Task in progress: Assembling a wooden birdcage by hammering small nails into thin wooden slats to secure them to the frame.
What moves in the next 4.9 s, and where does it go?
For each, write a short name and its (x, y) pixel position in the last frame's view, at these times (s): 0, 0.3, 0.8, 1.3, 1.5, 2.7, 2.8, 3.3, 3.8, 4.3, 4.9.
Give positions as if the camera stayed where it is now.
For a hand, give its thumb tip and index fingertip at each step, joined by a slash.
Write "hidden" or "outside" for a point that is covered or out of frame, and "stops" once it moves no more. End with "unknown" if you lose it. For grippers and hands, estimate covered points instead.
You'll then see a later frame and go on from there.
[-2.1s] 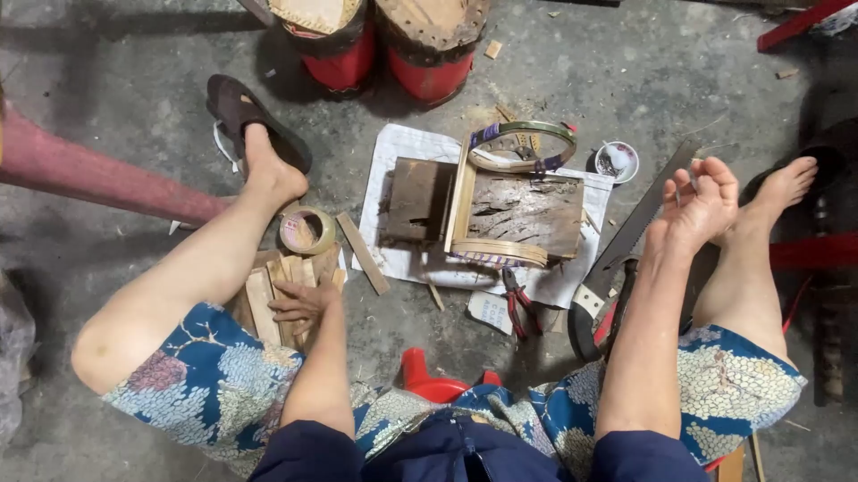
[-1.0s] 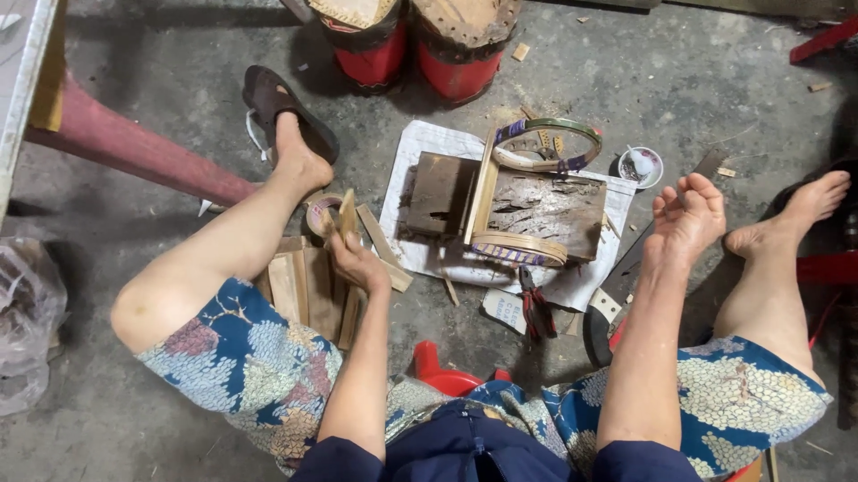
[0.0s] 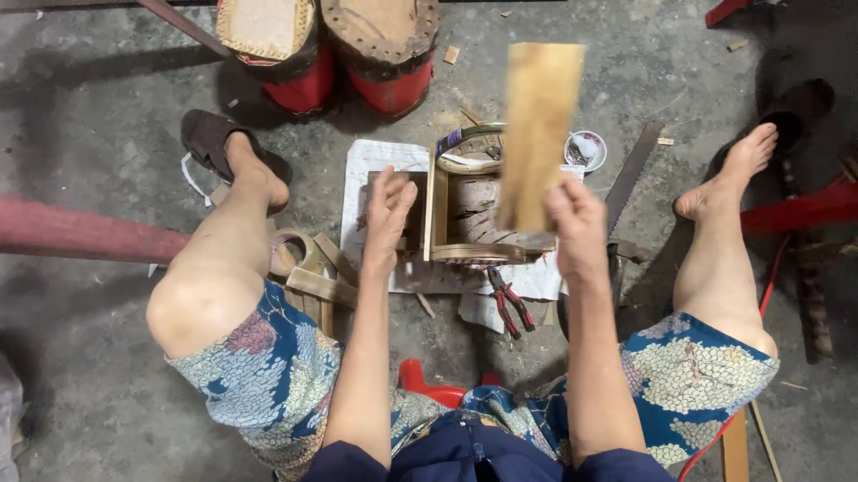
wide wooden slat: (539, 134) (598, 177) (507, 204) (479, 213) (477, 210) (480, 203) stops
left hand: (415, 182)/(391, 165) (450, 219)/(419, 185) (430, 227)/(409, 190) (431, 231)/(414, 195) (426, 230)/(407, 194) (441, 220)/(425, 183) (436, 222)/(423, 184) (440, 224)/(425, 188) (431, 222)/(421, 184) (433, 222)/(421, 183) (439, 224)/(426, 189)
right hand: (550, 187)/(544, 181) (599, 212)/(596, 205) (516, 232)/(517, 226) (494, 236)/(499, 228) (494, 237)/(498, 226) (497, 274)/(503, 230) (493, 267)/(503, 231) (497, 255)/(503, 228) (489, 258)/(505, 233) (487, 264)/(494, 257) (490, 259)/(500, 256)

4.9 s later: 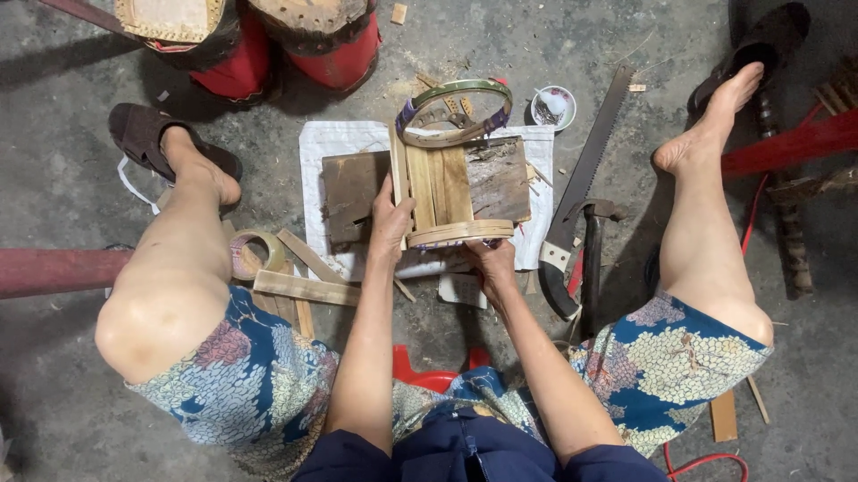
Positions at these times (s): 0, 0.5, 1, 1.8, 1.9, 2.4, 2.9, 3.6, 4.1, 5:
left hand: (407, 209)/(389, 172) (405, 211)/(388, 173) (400, 201)/(386, 161) (394, 197)/(390, 156) (394, 194)/(390, 155) (396, 175)/(386, 163) (422, 261)/(413, 252) (456, 232)/(455, 238) stops

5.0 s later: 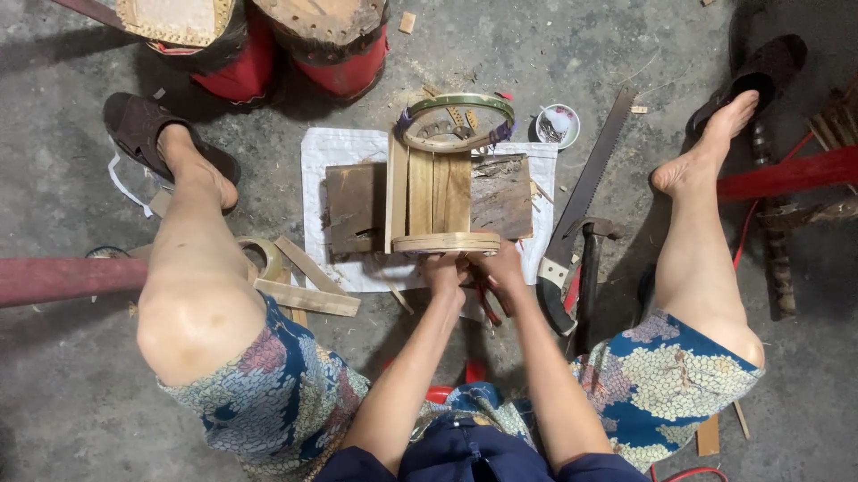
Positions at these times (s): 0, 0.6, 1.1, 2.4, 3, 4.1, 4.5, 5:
wooden birdcage frame with hoops: (445, 175) (447, 178) (452, 183) (450, 179) (450, 178) (443, 196) stops
left hand: (460, 251)/(456, 252) (456, 258)/(450, 250) (457, 261)/(454, 251) (458, 256)/(452, 245) (457, 257)/(451, 247) (457, 232)/(439, 242) (462, 232)/(449, 241) (462, 234)/(444, 233)
right hand: (464, 252)/(473, 234) (500, 137)/(503, 120) (506, 142)/(509, 127) (500, 139)/(505, 119) (499, 147)/(511, 117) (556, 138)/(559, 140) (564, 134)/(562, 139) (552, 139)/(560, 139)

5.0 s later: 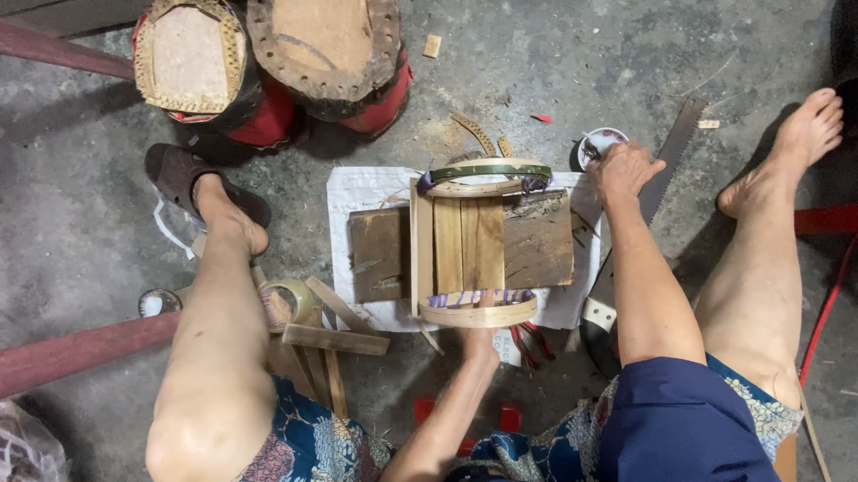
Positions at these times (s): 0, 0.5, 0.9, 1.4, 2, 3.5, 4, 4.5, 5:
wooden birdcage frame with hoops: (472, 242) (472, 240) (473, 229) (474, 216) (474, 218) (476, 220) (474, 214) (474, 211) (475, 205)
wide wooden slat: (483, 244) (485, 245) (485, 243) (485, 231) (486, 233) (486, 240) (484, 237) (486, 229) (485, 222)
left hand: (491, 286)/(472, 280) (482, 283)/(472, 287) (475, 288)/(475, 287) (487, 288)/(484, 291) (491, 290)/(489, 293) stops
right hand: (598, 162)/(608, 163) (617, 158)/(613, 150) (603, 195)/(604, 182) (571, 287)/(580, 297) (563, 281)/(569, 241) (528, 248)/(509, 216) (526, 249)/(507, 214) (569, 264)/(574, 247) (504, 318)/(500, 313)

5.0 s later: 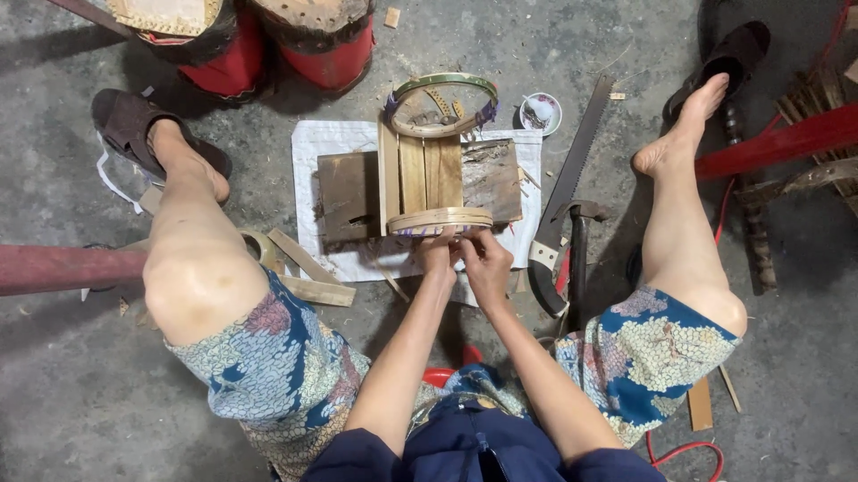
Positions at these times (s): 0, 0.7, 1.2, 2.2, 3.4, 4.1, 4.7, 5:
right hand: (466, 241)/(463, 235) (459, 228)/(462, 233) (453, 225)/(457, 232) (453, 234)/(458, 243) (454, 231)/(453, 233) (464, 245)/(452, 230) (573, 244)/(588, 243) (540, 236)/(543, 236)

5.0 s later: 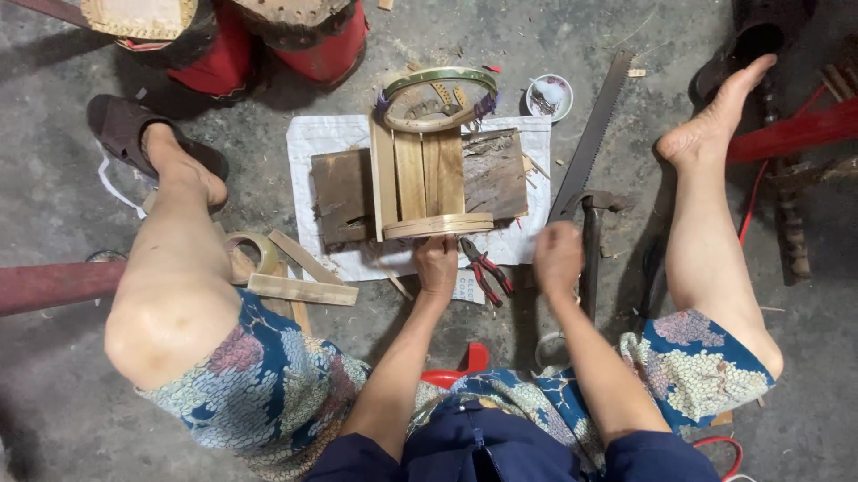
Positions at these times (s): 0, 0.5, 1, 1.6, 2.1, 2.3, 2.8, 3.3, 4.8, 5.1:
red-handled pliers: (481, 269) (474, 278) (455, 313) (445, 277) (444, 274) (445, 276) (451, 271) (454, 272) (442, 286) (448, 281)
right hand: (546, 234)/(549, 234) (473, 284)/(487, 274) (479, 304)/(466, 289) (476, 275)/(482, 243) (472, 274)/(478, 239) (477, 268)/(486, 239) (479, 274)/(484, 243) (474, 276)/(484, 244) (468, 271)/(479, 244) (472, 264)/(481, 241)

